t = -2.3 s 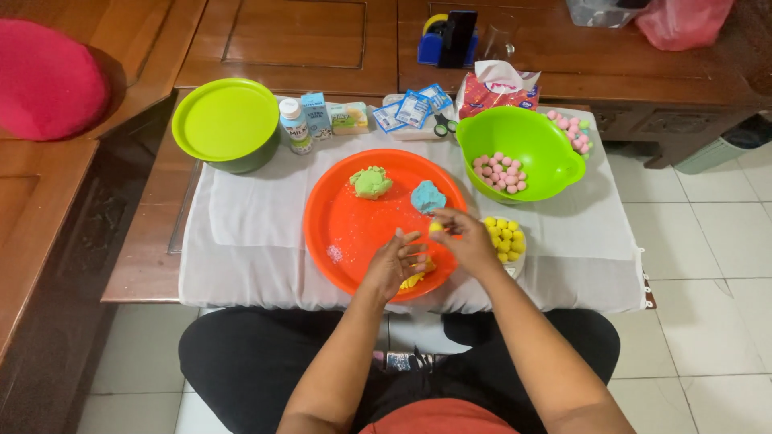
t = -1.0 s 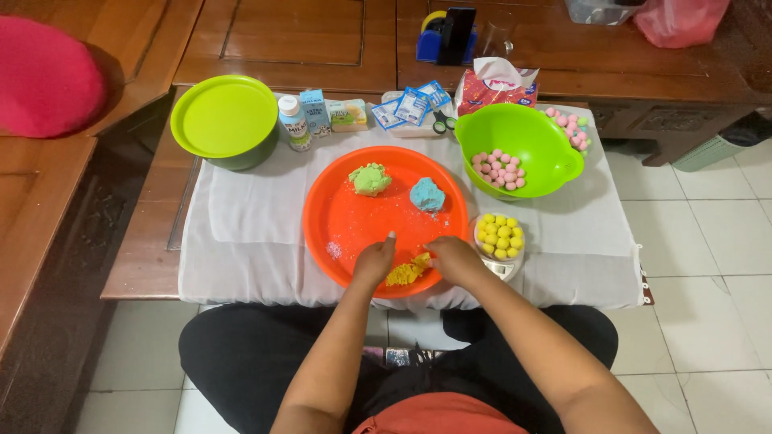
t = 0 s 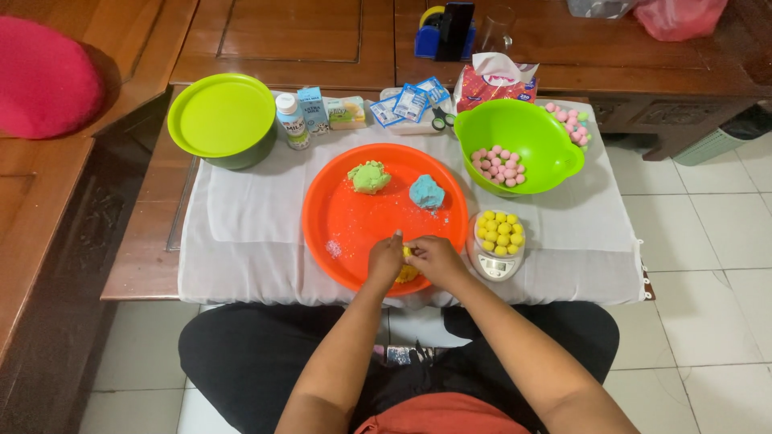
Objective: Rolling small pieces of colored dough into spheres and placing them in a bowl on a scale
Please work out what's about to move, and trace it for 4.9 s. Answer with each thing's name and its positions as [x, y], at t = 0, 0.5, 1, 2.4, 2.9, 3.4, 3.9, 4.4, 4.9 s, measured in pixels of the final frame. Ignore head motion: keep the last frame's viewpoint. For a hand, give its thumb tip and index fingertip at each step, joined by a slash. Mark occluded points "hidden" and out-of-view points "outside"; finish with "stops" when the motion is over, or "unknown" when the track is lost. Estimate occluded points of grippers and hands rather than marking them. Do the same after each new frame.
small piece of yellow dough: [407, 252] hidden hidden [383, 245] [361, 244] [389, 247] [414, 250] hidden hidden
left hand: [400, 232]/[403, 252] [395, 243]/[397, 259] [385, 230]/[390, 257] [380, 228]/[390, 230] [346, 229]/[359, 246] [396, 241]/[404, 249] [404, 234]/[417, 247] [398, 237]/[405, 238] [377, 228]/[388, 233]
right hand: [407, 261]/[405, 246] [421, 262]/[420, 250] [420, 247]/[417, 241] [412, 250]/[414, 242] [387, 241]/[387, 247] [418, 248]/[415, 240] [436, 245]/[434, 239] [421, 241]/[422, 240] [418, 240]/[419, 240]

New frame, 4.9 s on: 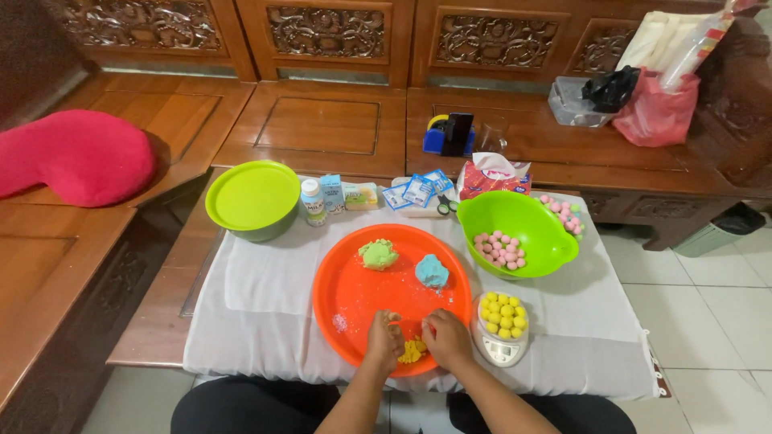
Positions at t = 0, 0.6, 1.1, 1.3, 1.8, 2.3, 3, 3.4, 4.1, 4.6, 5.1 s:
small piece of yellow dough: hidden hidden [398, 334] [399, 333] [401, 331] [401, 330] [400, 329] [407, 331] [414, 330] [406, 331] [398, 331]
left hand: [384, 310]/[395, 316] [385, 314]/[390, 330] [400, 324]/[402, 312] [396, 309]/[405, 320] [394, 311]/[405, 327] [401, 320]/[413, 318] [393, 310]/[408, 321] [403, 310]/[411, 338] [408, 313]/[407, 339] [398, 324]/[410, 325] [393, 321]/[397, 310]
right hand: [425, 325]/[426, 324] [426, 326]/[427, 325] [427, 327]/[428, 326] [428, 327]/[429, 327] [428, 327]/[429, 327] [428, 329]/[428, 329] [428, 324]/[426, 315] [412, 343]/[406, 323] [420, 335]/[419, 333] [421, 335]/[428, 336] [421, 340]/[419, 325]

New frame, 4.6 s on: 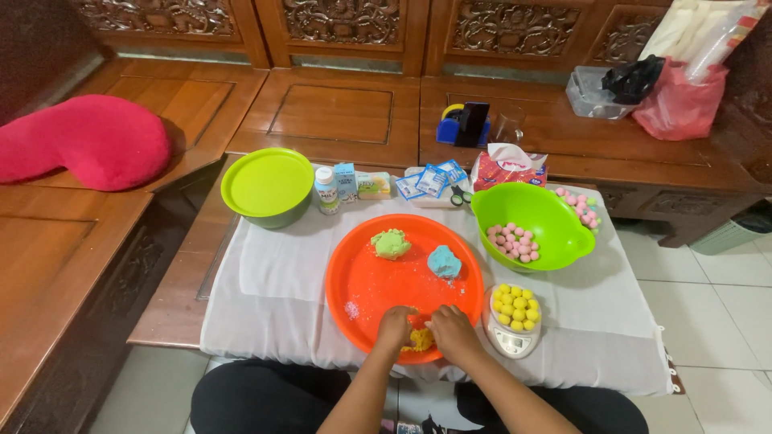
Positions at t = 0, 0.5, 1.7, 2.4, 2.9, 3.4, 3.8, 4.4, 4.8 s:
small piece of yellow dough: [413, 319] [406, 319] hidden [366, 310] [400, 317] [403, 317] [405, 317] [408, 317] hidden
left hand: [406, 312]/[417, 313] [401, 309]/[404, 298] [367, 295]/[380, 301] [356, 294]/[367, 309] [390, 294]/[405, 314] [408, 292]/[421, 313] [408, 302]/[415, 321] [406, 302]/[413, 299] [397, 296]/[405, 312]
right hand: [428, 324]/[435, 325] [428, 329]/[427, 313] [416, 334]/[414, 337] [401, 351]/[403, 352] [408, 315]/[405, 308] [421, 324]/[418, 307] [439, 322]/[430, 314] [433, 316]/[432, 311] [432, 317]/[432, 314]

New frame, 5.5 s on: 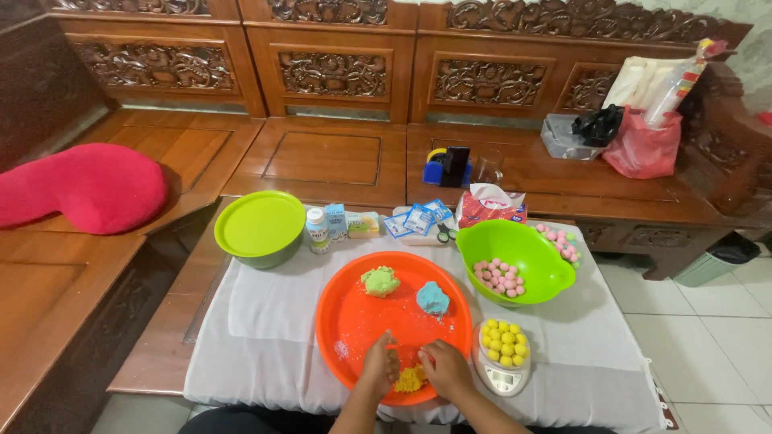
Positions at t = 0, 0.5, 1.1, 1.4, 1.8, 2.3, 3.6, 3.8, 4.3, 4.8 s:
small piece of yellow dough: hidden hidden hidden [387, 358] hidden hidden [410, 338] [410, 332] stops
left hand: [385, 330]/[393, 340] [385, 335]/[395, 351] [397, 349]/[396, 336] [384, 340]/[387, 336] [374, 331]/[382, 344] [397, 353]/[394, 331] [406, 332]/[411, 340] [404, 324]/[412, 334] stops
right hand: [422, 355]/[422, 354] [424, 357]/[424, 357] [425, 357]/[425, 355] [425, 356]/[425, 354] [425, 355]/[426, 353] [425, 354]/[425, 354] [409, 344]/[404, 332] [415, 336]/[411, 326] [410, 335]/[408, 326] [413, 331]/[410, 319]

